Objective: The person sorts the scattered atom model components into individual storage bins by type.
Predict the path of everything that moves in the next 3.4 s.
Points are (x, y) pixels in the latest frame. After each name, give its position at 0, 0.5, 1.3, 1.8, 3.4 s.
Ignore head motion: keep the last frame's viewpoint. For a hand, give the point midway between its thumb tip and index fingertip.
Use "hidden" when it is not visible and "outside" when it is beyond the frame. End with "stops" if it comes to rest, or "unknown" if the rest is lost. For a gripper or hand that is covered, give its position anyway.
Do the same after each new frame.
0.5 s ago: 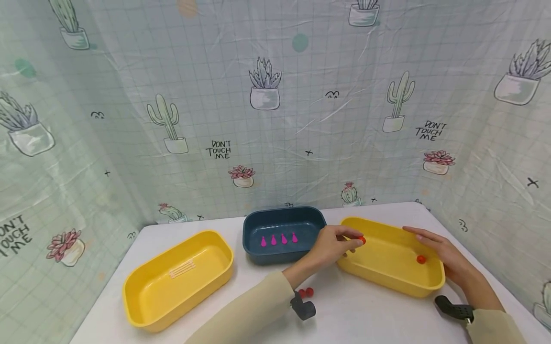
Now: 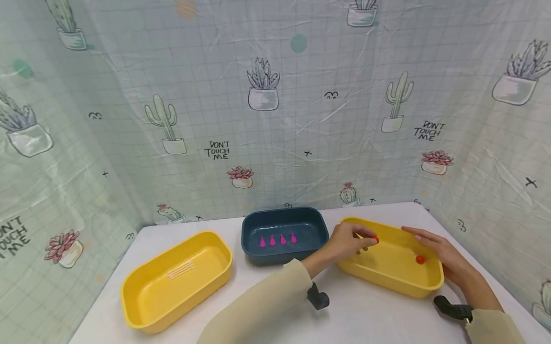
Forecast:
small red atom ball: (375, 240) (387, 242) (390, 253) (389, 256) (413, 255)
left hand: (377, 241) (387, 245) (391, 255) (390, 257) (378, 240)

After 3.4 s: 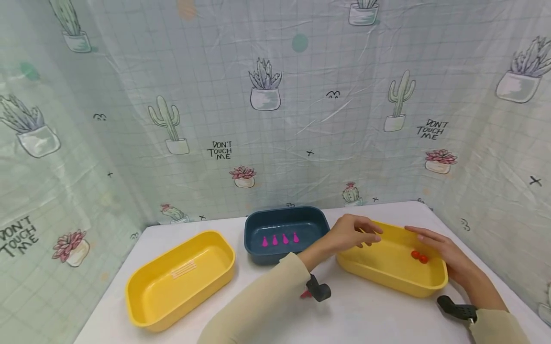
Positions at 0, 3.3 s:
left hand: (380, 238) (305, 292)

